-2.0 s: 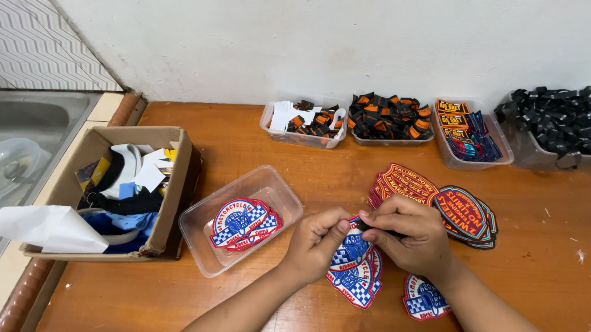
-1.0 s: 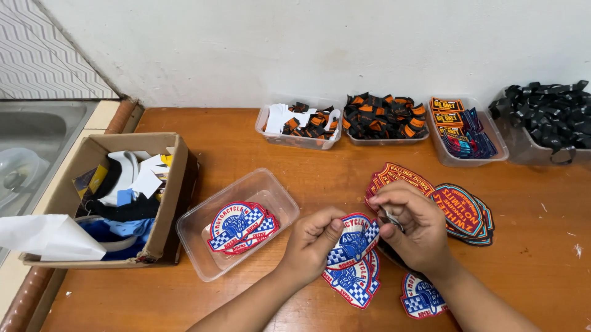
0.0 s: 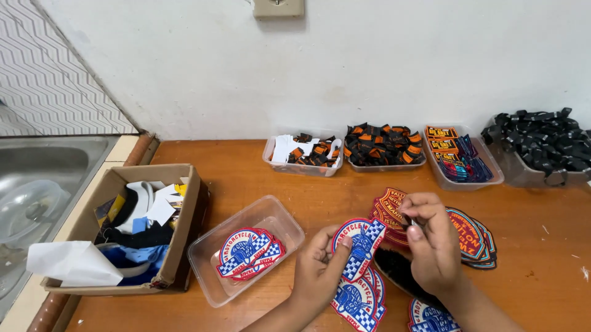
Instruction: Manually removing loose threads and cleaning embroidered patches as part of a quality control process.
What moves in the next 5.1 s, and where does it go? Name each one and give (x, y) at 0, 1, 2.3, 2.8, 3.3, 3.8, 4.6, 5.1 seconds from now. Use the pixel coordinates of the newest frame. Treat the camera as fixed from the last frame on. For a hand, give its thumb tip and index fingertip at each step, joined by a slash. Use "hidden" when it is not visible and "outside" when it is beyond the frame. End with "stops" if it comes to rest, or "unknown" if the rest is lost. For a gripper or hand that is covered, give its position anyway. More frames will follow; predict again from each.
black thread snips: (412, 224) (371, 247) (370, 245) (379, 241) (369, 245) stops
left hand: (349, 240)/(354, 234) (353, 251)/(356, 244) (350, 249)/(359, 241) (344, 246)/(354, 237) (337, 243)/(345, 250) stops
right hand: (415, 227)/(407, 215) (363, 250)/(362, 237) (360, 251)/(364, 238) (368, 244)/(368, 226) (359, 248)/(364, 236) (357, 250)/(363, 237) stops

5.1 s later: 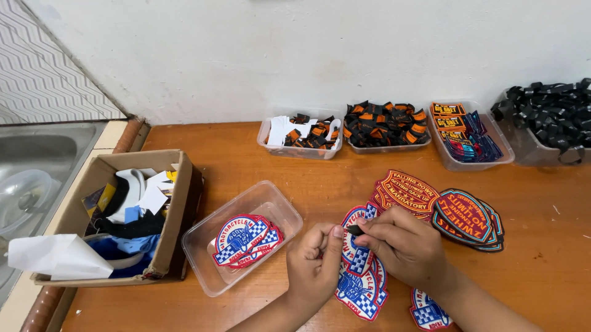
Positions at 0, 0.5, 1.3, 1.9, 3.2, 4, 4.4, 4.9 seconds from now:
black thread snips: (368, 235) (367, 234) (366, 234) (365, 234) (367, 235) (365, 235) (377, 234) (405, 223)
left hand: (339, 231)/(346, 242) (338, 230)/(345, 241) (337, 227)/(343, 238) (336, 228)/(343, 240) (335, 227)/(342, 240) (335, 227)/(341, 240) (335, 228)/(341, 243) (345, 231)/(349, 229)
right hand: (358, 239)/(360, 227) (356, 241)/(359, 228) (355, 239)/(361, 228) (353, 241)/(359, 227) (356, 238)/(360, 233) (354, 241)/(356, 230) (363, 235)/(363, 226) (372, 220)/(382, 194)

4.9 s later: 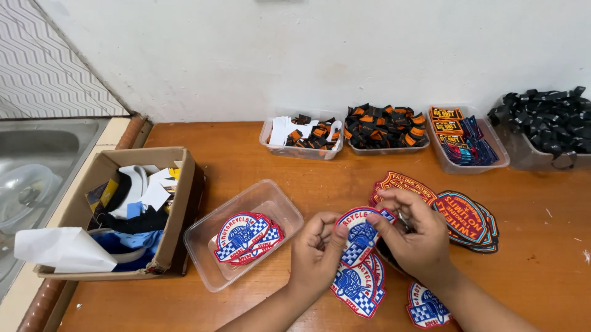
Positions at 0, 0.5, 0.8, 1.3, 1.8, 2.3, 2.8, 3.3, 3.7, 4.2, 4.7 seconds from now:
red, white and blue motorcycle patch: (359, 234) (359, 224) (358, 225) (360, 222) (361, 223) (362, 223) (362, 227) stops
black thread snips: (403, 221) (382, 217) (375, 226) (373, 227) (372, 227) (373, 227) (370, 230) stops
left hand: (345, 228)/(348, 227) (353, 228)/(361, 220) (347, 227)/(362, 221) (348, 231)/(362, 217) (349, 231)/(363, 220) (351, 232)/(366, 225) (349, 234)/(363, 239) (346, 233)/(361, 236) (350, 235)/(361, 238) (349, 233)/(359, 242) (348, 233)/(357, 243)
right hand: (371, 218)/(381, 193) (374, 221)/(370, 198) (363, 225)/(364, 209) (359, 225)/(359, 210) (359, 224)/(359, 210) (360, 227)/(361, 210) (361, 233)/(363, 222) stops

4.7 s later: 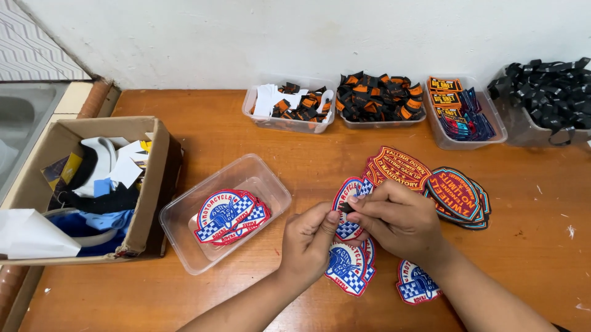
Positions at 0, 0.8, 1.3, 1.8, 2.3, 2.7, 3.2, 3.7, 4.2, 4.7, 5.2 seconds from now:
red, white and blue motorcycle patch: (352, 208) (347, 214) (339, 230) (338, 232) (335, 235) (332, 235) (332, 236) (332, 237) (331, 239) (332, 234) (336, 235)
black thread snips: (359, 211) (362, 214) (358, 217) (356, 218) (355, 220) (360, 219) (355, 220) (360, 222) (354, 224) (353, 220) (368, 213)
left hand: (337, 212)/(347, 222) (330, 206)/(339, 231) (330, 211)/(314, 237) stops
right hand: (352, 216)/(352, 204) (350, 217)/(350, 206) (349, 220)/(350, 212) (348, 221)/(349, 214) (345, 224)/(344, 211) (345, 226)/(345, 211) (343, 225)/(346, 218) (346, 228)/(344, 214) (342, 230)/(343, 218) (341, 227)/(343, 218) (350, 216)/(349, 207)

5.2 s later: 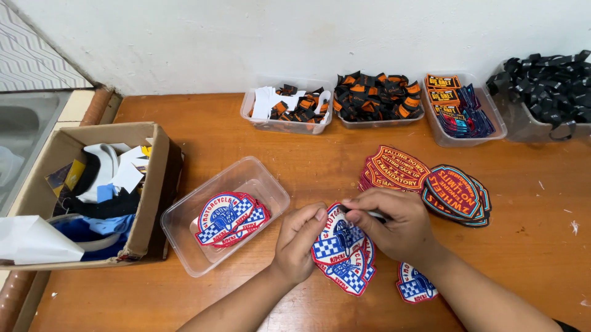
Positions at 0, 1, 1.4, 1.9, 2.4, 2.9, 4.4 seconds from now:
red, white and blue motorcycle patch: (334, 235) (349, 207) (340, 204) (342, 206) (341, 206) (342, 209) (343, 212)
black thread snips: (366, 212) (411, 184) (359, 205) (362, 206) (361, 205) (362, 207) (362, 210)
left hand: (326, 212)/(314, 238) (342, 207)/(351, 198) (330, 202)/(346, 194) (331, 205)/(346, 198) (331, 206)/(345, 200) (330, 204)/(346, 205) (330, 203)/(342, 220)
right hand: (348, 216)/(347, 207) (416, 189)/(397, 162) (348, 208)/(350, 193) (348, 204)/(350, 192) (347, 204)/(350, 194) stops

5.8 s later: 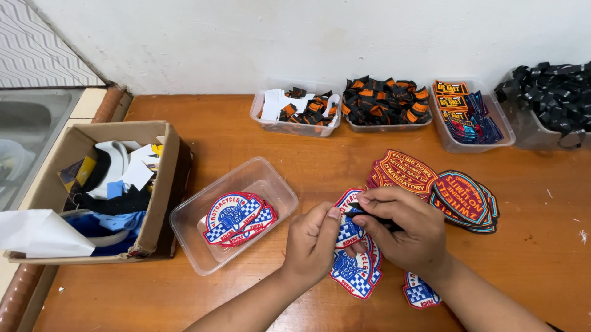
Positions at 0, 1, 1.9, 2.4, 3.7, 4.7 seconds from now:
left hand: (338, 209)/(348, 230) (337, 209)/(344, 231) (339, 210)/(344, 233) (338, 213)/(339, 237) (336, 212)/(333, 236) (336, 211)/(335, 234)

